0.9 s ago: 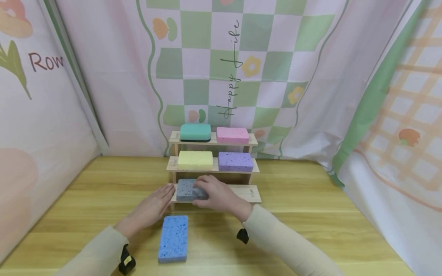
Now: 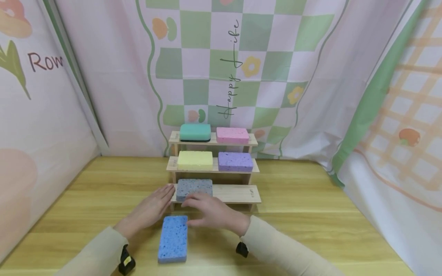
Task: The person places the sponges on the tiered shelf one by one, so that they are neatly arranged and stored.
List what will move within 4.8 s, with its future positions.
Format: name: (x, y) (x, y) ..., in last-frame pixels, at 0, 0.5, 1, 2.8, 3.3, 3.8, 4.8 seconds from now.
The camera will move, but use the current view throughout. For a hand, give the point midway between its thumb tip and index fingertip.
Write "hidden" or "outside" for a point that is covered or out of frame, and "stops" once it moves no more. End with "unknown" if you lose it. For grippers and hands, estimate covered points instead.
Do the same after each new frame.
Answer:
blue speckled sponge: (173, 238) (173, 238) (173, 239) (183, 245) (187, 248) (193, 238) (208, 215)
right hand: (193, 215) (188, 230) (187, 238) (202, 244) (206, 243) (214, 234) (230, 213)

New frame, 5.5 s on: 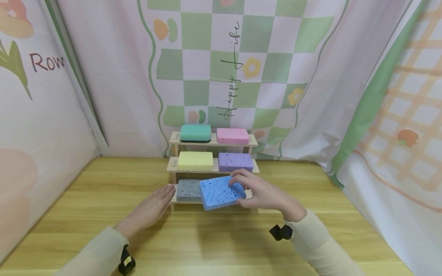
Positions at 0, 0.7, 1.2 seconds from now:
blue speckled sponge: (222, 192) (234, 186) (237, 190)
right hand: (242, 194) (252, 191) (254, 195)

